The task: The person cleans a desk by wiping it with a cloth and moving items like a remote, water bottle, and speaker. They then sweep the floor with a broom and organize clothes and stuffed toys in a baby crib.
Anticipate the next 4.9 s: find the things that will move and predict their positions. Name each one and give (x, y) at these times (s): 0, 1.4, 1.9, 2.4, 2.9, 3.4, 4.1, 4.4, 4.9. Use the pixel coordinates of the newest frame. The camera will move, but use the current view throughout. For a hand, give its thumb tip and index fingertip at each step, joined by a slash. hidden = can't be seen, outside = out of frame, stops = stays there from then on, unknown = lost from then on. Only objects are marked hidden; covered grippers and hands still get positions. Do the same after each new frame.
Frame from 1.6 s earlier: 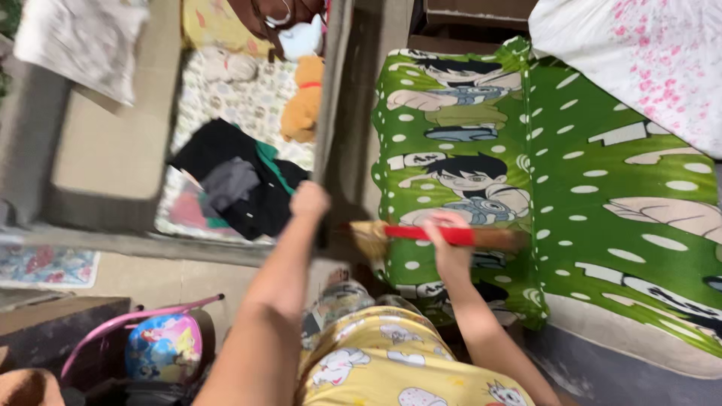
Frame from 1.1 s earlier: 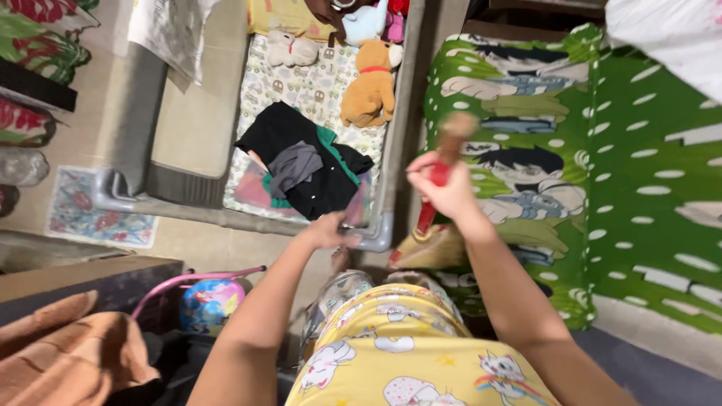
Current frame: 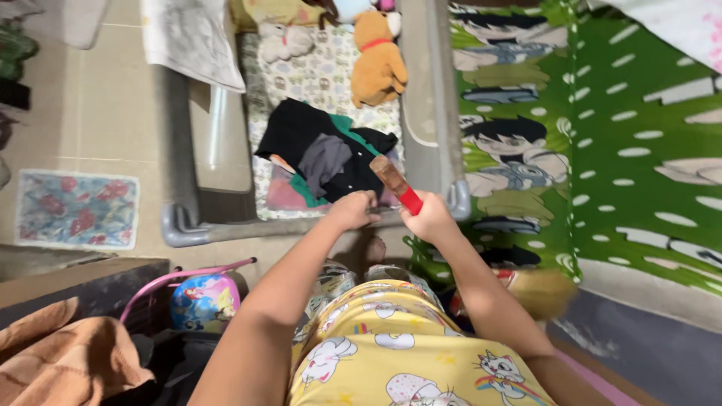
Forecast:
red-handled straw broom: (451, 271) (3, 6) (22, 28) outside outside outside outside outside outside
gray mesh baby crib: (316, 118) (383, 82) (383, 82) (383, 82) (383, 82) (383, 82) outside outside outside
left hand: (378, 221)/(370, 206) (65, 137)/(68, 133) (5, 29)/(36, 40) outside outside outside outside outside outside
right hand: (404, 208)/(407, 203) (22, 95)/(9, 81) (45, 58)/(40, 44) outside outside outside outside outside outside

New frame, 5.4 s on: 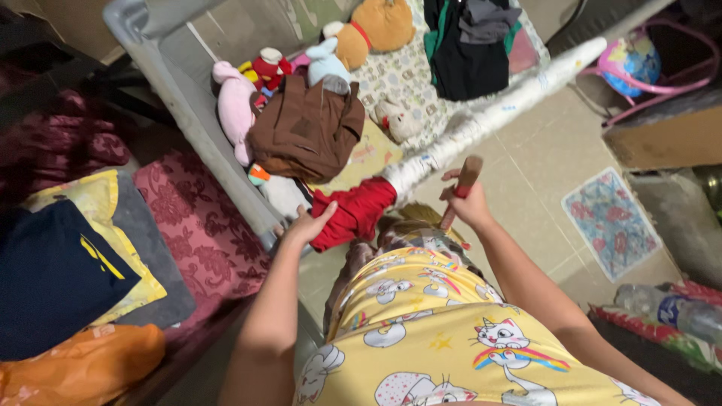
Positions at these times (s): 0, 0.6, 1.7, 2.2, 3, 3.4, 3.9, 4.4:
red-handled straw broom: (451, 212) (502, 218) (647, 88) outside outside outside outside outside
red garment: (352, 212) (363, 214) (436, 55) outside stops
white printed cloth: (491, 118) (491, 118) (425, 145) outside outside stops
left hand: (332, 207)/(296, 204) (394, 201)/(374, 168) outside outside (579, 7)/outside outside outside (551, 57)/(534, 48)
right hand: (447, 197)/(446, 183) (492, 195)/(489, 187) (563, 80)/(565, 62) outside outside outside outside (598, 8)/outside

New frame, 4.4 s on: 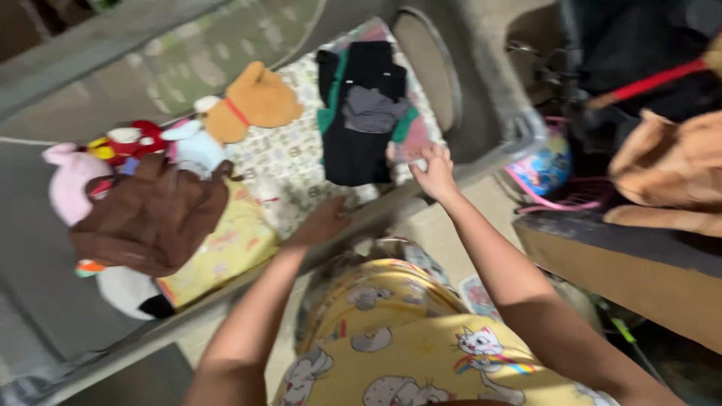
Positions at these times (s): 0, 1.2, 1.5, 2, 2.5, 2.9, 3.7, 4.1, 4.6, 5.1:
black and green clothes: (361, 113) (361, 113) (361, 113) (368, 120) (355, 133) (336, 23) outside stops
small gray garment: (373, 109) (373, 109) (332, 128) (327, 136) (286, 116) (206, 105) (321, 140) hidden hidden hidden
left hand: (349, 219)/(344, 199) (353, 147)/(356, 150) (342, 134)/(339, 139) (336, 151)/(333, 153) (290, 135)/(289, 137) (220, 128)/(224, 123) (275, 131)/(258, 107) (270, 174)/(251, 163) (247, 229)/(241, 225) (164, 248)/(151, 271)
right hand: (411, 170)/(414, 155) (359, 152)/(367, 145) (366, 155)/(378, 145) (370, 153)/(372, 156) (360, 116)/(359, 118) outside (308, 115)/(293, 109) outside (273, 173)/(272, 174) (221, 267)/(217, 268)

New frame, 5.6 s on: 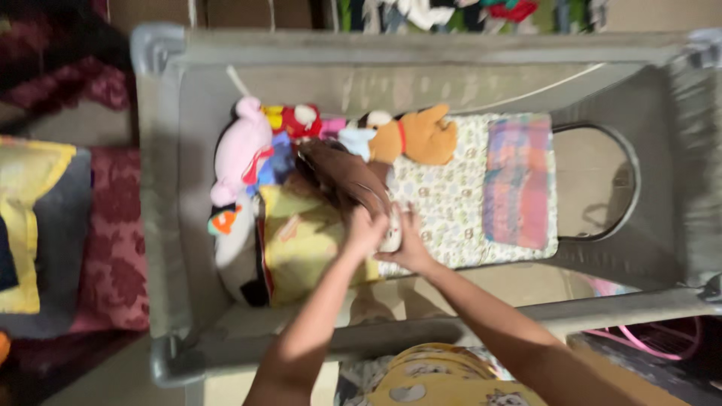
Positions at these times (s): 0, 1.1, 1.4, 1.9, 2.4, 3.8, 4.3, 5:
brown backpack: (347, 186) (699, 216) outside outside outside hidden hidden hidden
pink plaid folded cloth: (519, 180) (519, 180) (519, 180) (519, 180) (519, 180) (513, 179) (521, 173) (532, 127)
left hand: (382, 218)/(382, 229) (518, 232)/(509, 213) (700, 292)/(699, 242) outside (650, 299)/(641, 273) (520, 234)/(505, 222) (507, 230)/(485, 225) (464, 216)/(433, 189)
right hand: (378, 253)/(398, 210) outside outside outside (699, 258)/(693, 253) (535, 240)/(535, 240) (520, 208)/(522, 205) (662, 101)/(653, 74)

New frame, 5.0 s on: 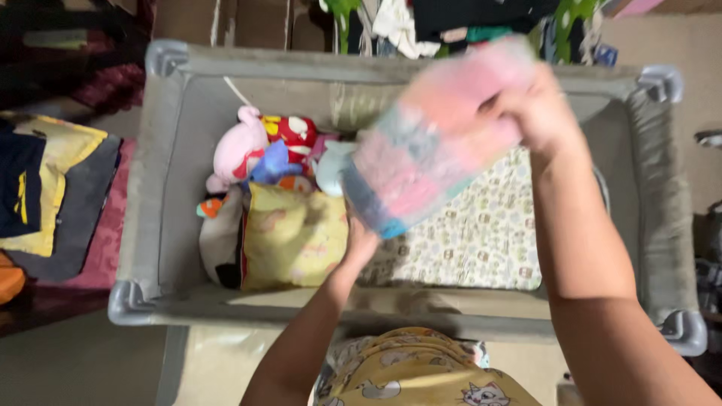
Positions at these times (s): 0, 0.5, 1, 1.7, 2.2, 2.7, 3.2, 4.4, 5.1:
pink plaid folded cloth: (440, 135) outside outside stops
yellow pillow: (296, 237) (296, 237) (296, 237) (290, 226) (327, 225) (381, 93) (387, 11) stops
left hand: (384, 214)/(357, 186) (396, 122)/(371, 89) (312, 252)/(299, 244) (280, 233)/(258, 222) (332, 237)/(333, 233) (351, 110)/(347, 88) (361, 174)/(353, 154) (267, 266)/(263, 267) (339, 227)/(335, 223)
right hand: (491, 105)/(481, 81) outside (383, 204)/(377, 203) (319, 247)/(323, 247) (341, 257)/(341, 263) (433, 166)/(421, 150) (411, 148)/(404, 149) (332, 243)/(333, 245) (387, 195)/(394, 192)

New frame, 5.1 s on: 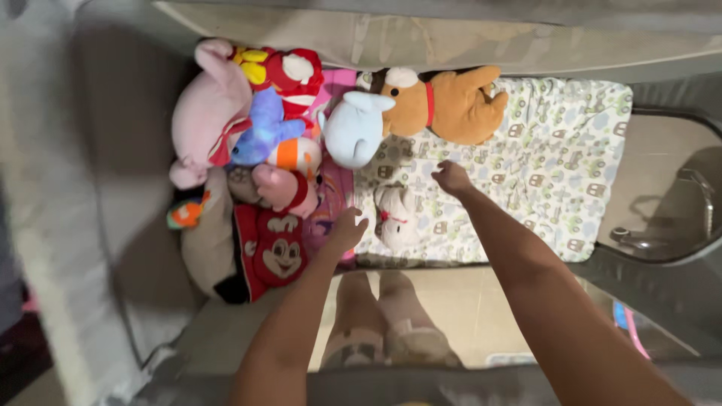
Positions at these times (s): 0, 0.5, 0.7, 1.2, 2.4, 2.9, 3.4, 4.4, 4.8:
orange-brown plush dog: (446, 104) (444, 104) (443, 120) (414, 150) outside outside stops
light blue plush toy: (354, 129) (363, 128) (359, 136) (353, 162) (397, 217) (396, 233) (485, 225) outside hidden
small white plush with red bow: (396, 217) (396, 217) (396, 217) (397, 214) outside (633, 120) outside outside hidden
left hand: (367, 220)/(360, 211) (366, 122)/(360, 80) (360, 130)/(357, 108) (361, 188)/(355, 180) (386, 250)/(377, 238) (391, 261)/(382, 251) (476, 259)/(487, 250) (445, 278)/(433, 255) (360, 298)/(350, 285)
right hand: (429, 173)/(436, 164) (488, 133)/(483, 98) (473, 145)/(475, 124) (392, 198)/(402, 183) outside outside/(689, 129) (535, 310)/(548, 208) outside (494, 103)/(479, 97)

